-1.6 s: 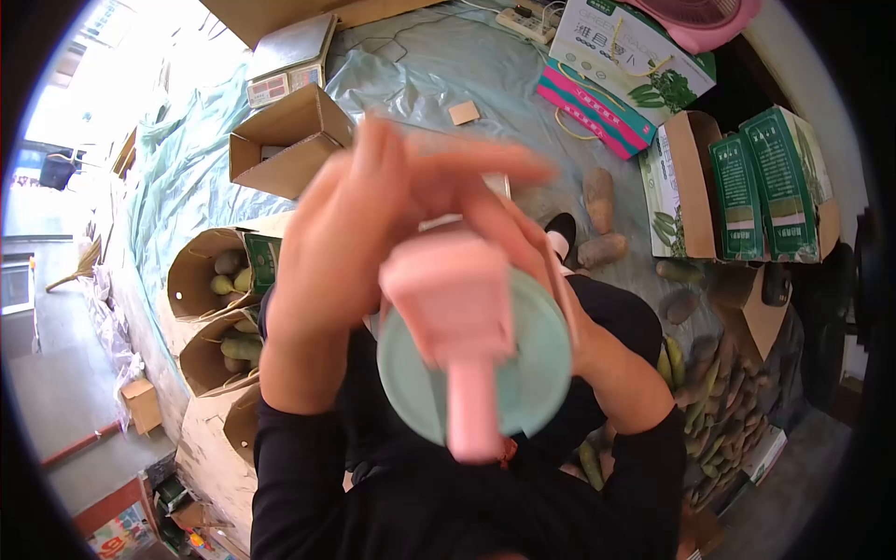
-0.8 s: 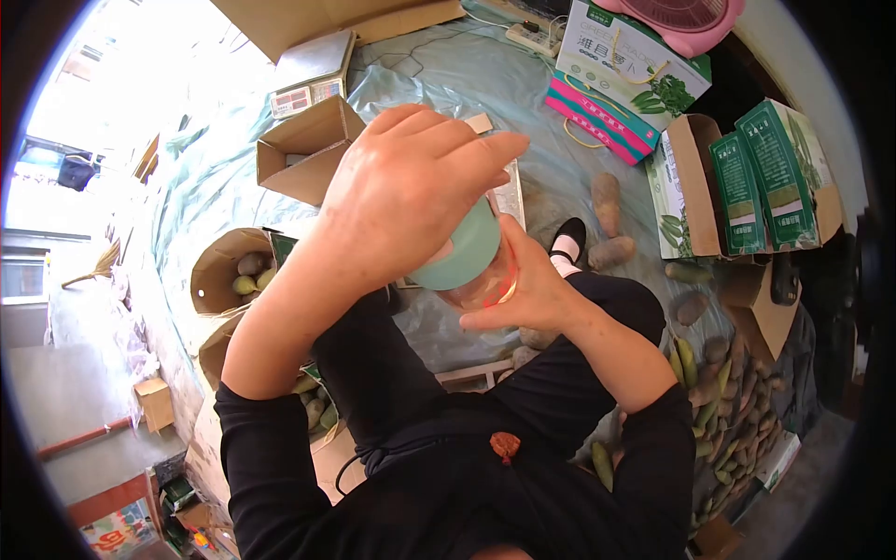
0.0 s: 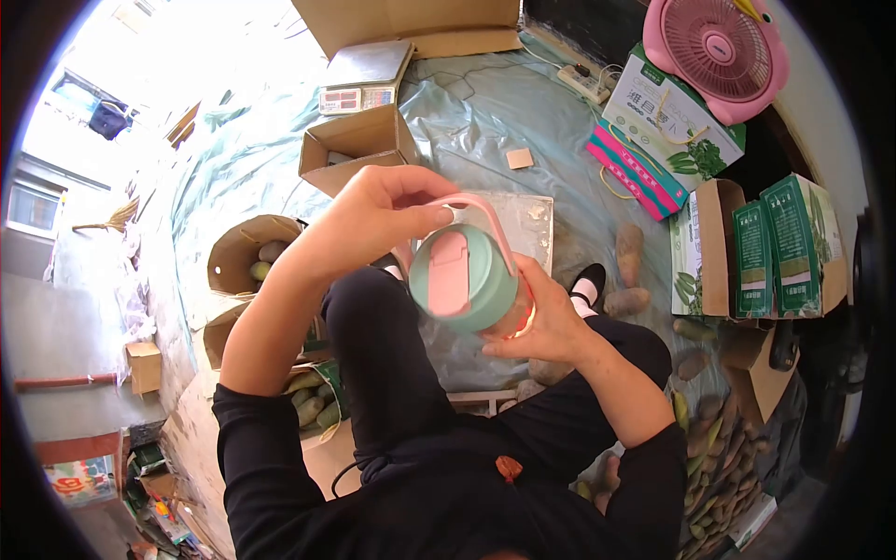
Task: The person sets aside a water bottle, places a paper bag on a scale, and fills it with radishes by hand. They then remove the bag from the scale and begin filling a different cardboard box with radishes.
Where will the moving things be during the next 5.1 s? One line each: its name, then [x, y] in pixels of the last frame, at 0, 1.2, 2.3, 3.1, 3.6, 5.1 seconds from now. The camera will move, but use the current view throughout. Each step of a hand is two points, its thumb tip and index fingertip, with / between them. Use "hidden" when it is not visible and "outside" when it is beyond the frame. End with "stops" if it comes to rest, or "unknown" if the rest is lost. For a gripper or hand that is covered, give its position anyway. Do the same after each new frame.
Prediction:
water bottle with mint and pink lid: [469, 280] [381, 140] hidden hidden hidden hidden
printed paper bag with yellow handles: [804, 245] [804, 245] [804, 245] [804, 245] [810, 244] [622, 117]
left hand: [449, 216]/[457, 211] [377, 133]/[372, 126] [392, 139]/[392, 131] [469, 305]/[477, 285] [453, 291]/[456, 274] [421, 258]/[422, 226]
right hand: [490, 348]/[497, 259] [474, 274]/[481, 219] [475, 289]/[486, 234] [776, 254]/[788, 240] [829, 304]/[820, 302] [711, 266]/[707, 242]

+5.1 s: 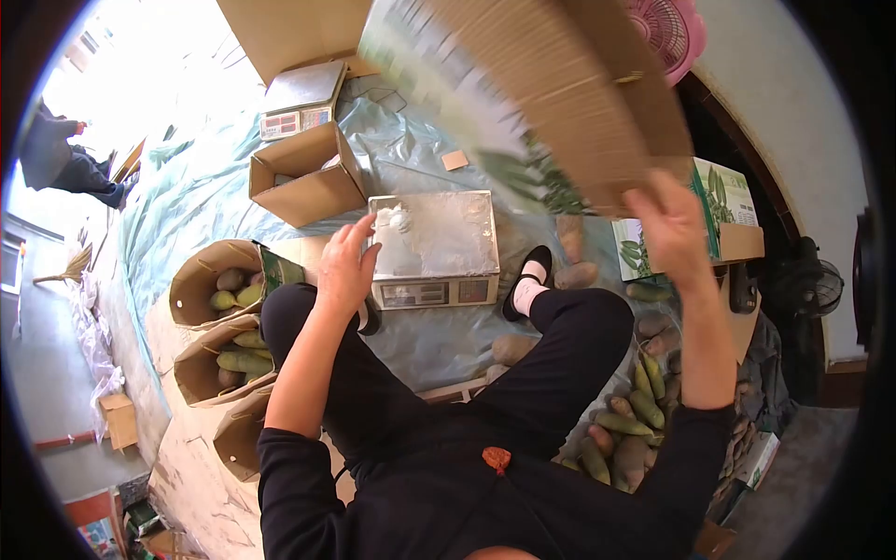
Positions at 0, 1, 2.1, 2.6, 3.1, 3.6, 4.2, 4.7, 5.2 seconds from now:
printed paper bag with yellow handles: [539, 98] [440, 219] [432, 215] [422, 208] [422, 209] [423, 211] [427, 219] [435, 215] [420, 221]
green radish: hidden hidden hidden [618, 455] [618, 455] [618, 444] [618, 431] [645, 337] [515, 205]
left hand: [376, 248]/[374, 218] [395, 276]/[401, 236] [400, 270]/[414, 242] [397, 264]/[412, 242] [396, 264]/[411, 241] [395, 263]/[410, 241] [402, 262]/[405, 249] stops
right hand: [632, 198]/[625, 181] [591, 243]/[588, 225] [537, 399]/[551, 405] [551, 399]/[562, 395] [568, 407]/[580, 400] [612, 433]/[617, 427] [602, 439]/[610, 430] [658, 346]/[672, 337] [507, 195]/[522, 178]

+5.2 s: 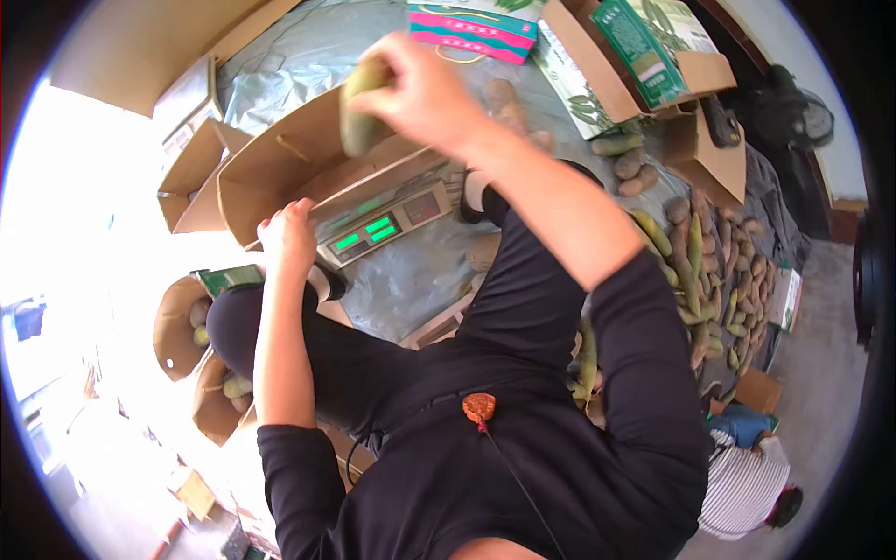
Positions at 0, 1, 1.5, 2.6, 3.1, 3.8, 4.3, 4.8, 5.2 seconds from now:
printed paper bag with yellow handles: [322, 168] [343, 157] [339, 156] [339, 157] [346, 153] [345, 150] [315, 171] [343, 152] [337, 153]
green radish: [363, 106] hidden hidden hidden hidden [450, 125] stops
green radish: hidden hidden hidden [603, 333] [601, 332] [597, 179] [294, 123] hidden hidden
left hand: [306, 223]/[312, 210] [309, 222]/[308, 202] [303, 220]/[297, 200] [299, 219]/[295, 200] [306, 220]/[306, 202] [311, 223]/[312, 206] [307, 223]/[307, 204] stops
right hand: [361, 99]/[373, 69] [616, 209]/[618, 206] [541, 323]/[546, 325] [589, 299]/[590, 291] [582, 313]/[584, 301] [585, 194]/[605, 173] [334, 123]/[330, 105] [585, 185]/[590, 175] [623, 311]/[629, 316]

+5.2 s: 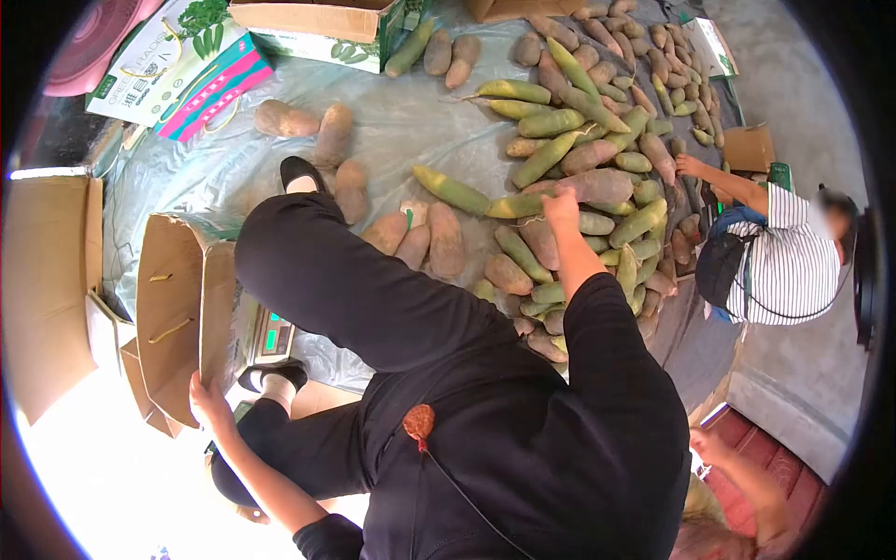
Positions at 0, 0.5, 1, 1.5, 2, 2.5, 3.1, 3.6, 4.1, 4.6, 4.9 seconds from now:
green radish: [518, 206] [515, 204] [451, 173] [111, 246] hidden hidden hidden hidden hidden hidden hidden
left hand: [211, 381]/[199, 369] [209, 382]/[198, 370] [210, 384]/[203, 372] [212, 384]/[201, 370] [212, 379]/[202, 367] [208, 404]/[181, 375] outside outside outside/[446, 542] [240, 415]/[240, 392] [208, 379]/[181, 358]
right hand: [537, 197]/[550, 195] [539, 193]/[559, 186] [468, 167]/[474, 135] [119, 243]/[95, 182] [336, 149]/[339, 131] [496, 227]/[502, 225] [465, 222]/[480, 203] [423, 191]/[426, 167] [397, 221]/[392, 207] [433, 186]/[431, 173] [419, 203]/[423, 186]

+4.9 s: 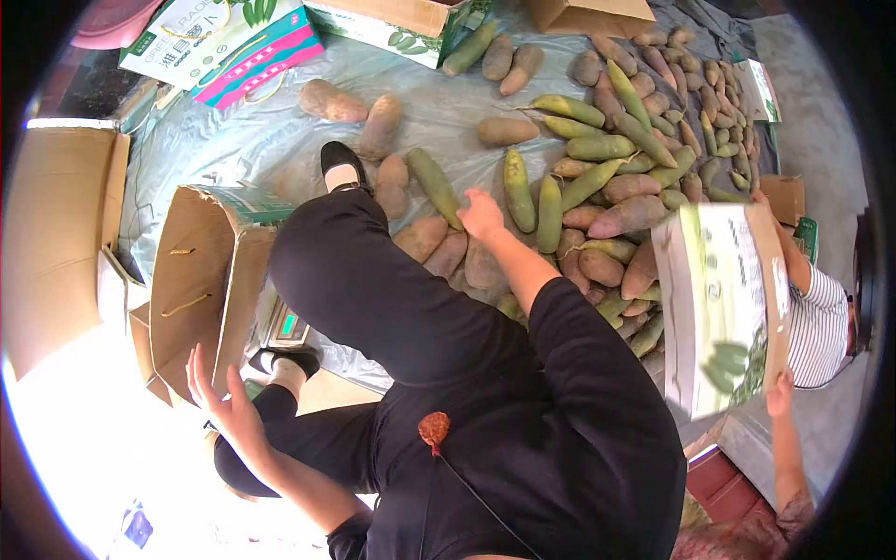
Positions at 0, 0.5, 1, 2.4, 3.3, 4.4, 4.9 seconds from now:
green radish: [434, 186] [424, 175] [423, 165] [229, 278] stops
green radish: [549, 214] [549, 214] [549, 214] [546, 214] [528, 202] [228, 267] [228, 267]
left hand: [228, 373]/[200, 349] [252, 363]/[203, 347] [248, 359]/[199, 352] stops
right hand: [462, 211]/[469, 194] [432, 206]/[448, 181] [430, 202]/[440, 185] [533, 205]/[546, 195] [515, 225]/[523, 220] [244, 208]/[216, 172] [496, 175]/[506, 158]

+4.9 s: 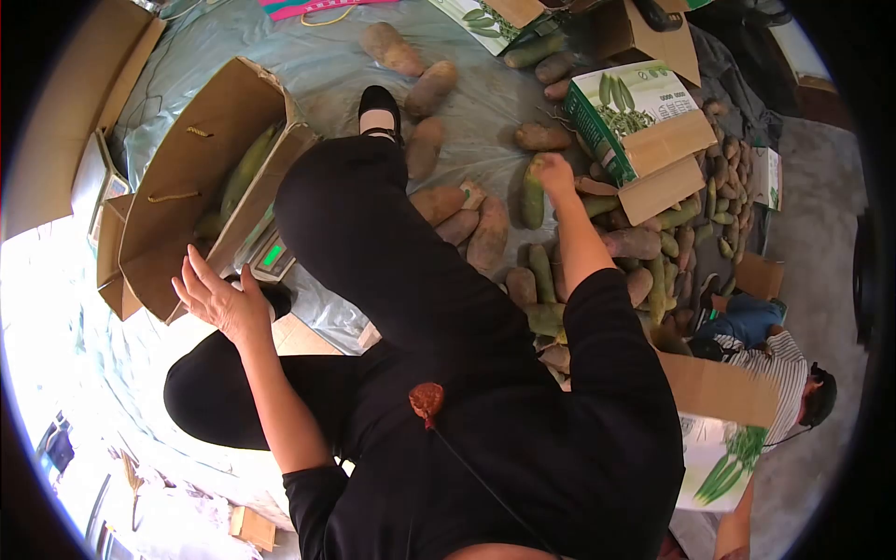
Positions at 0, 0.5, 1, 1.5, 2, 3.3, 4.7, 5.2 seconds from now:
green radish: [532, 196] [532, 196] [532, 196] [534, 186] [526, 184] [480, 182] [221, 173] [221, 173]
white and green radish carton: [714, 427] [714, 427] [714, 427] [714, 427] [714, 427] [714, 427] [593, 94] [643, 111]
right hand: [530, 167]/[542, 156] [487, 177]/[491, 162] [498, 186]/[501, 171] [529, 183]/[554, 178] [517, 188]/[551, 173] [494, 222]/[486, 178] [531, 127]/[542, 119] [633, 145]/[640, 137]

